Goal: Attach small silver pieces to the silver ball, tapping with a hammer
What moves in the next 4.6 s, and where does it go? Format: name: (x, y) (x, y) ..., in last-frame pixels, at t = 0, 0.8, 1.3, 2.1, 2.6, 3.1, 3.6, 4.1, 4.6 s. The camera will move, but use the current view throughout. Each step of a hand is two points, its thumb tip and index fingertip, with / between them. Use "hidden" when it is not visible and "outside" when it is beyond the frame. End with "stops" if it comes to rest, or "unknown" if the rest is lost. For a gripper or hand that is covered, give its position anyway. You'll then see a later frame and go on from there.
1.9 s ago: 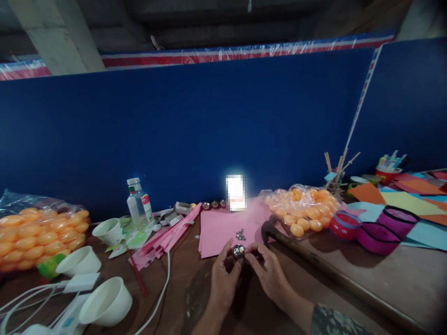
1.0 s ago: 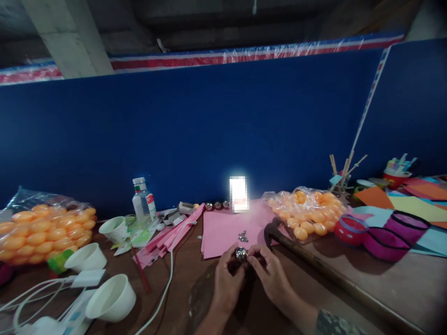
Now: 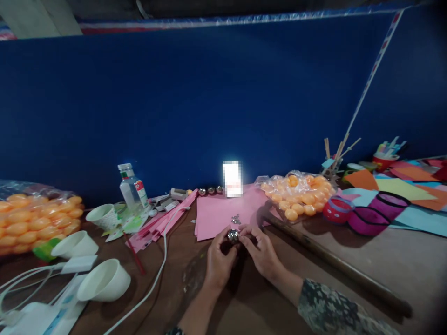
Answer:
right hand: (243, 236)/(241, 237) (242, 239)/(240, 243) stops

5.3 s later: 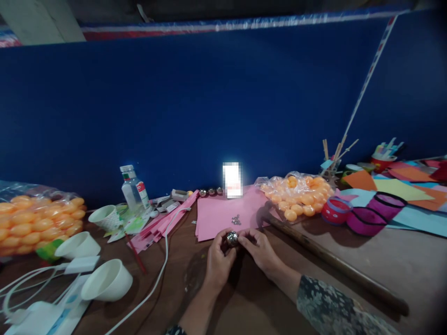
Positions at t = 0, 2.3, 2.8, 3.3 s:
claw hammer with wooden handle: (318, 249) hidden (287, 260) (285, 265)

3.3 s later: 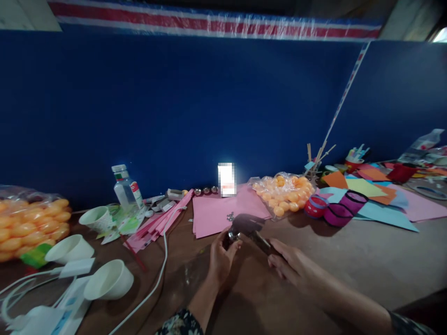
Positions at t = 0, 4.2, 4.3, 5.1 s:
claw hammer with wooden handle: (275, 255) (297, 246) stops
right hand: (272, 254)/(267, 258) (227, 273)/(218, 272) (234, 251)/(227, 252) (243, 240)/(233, 230)

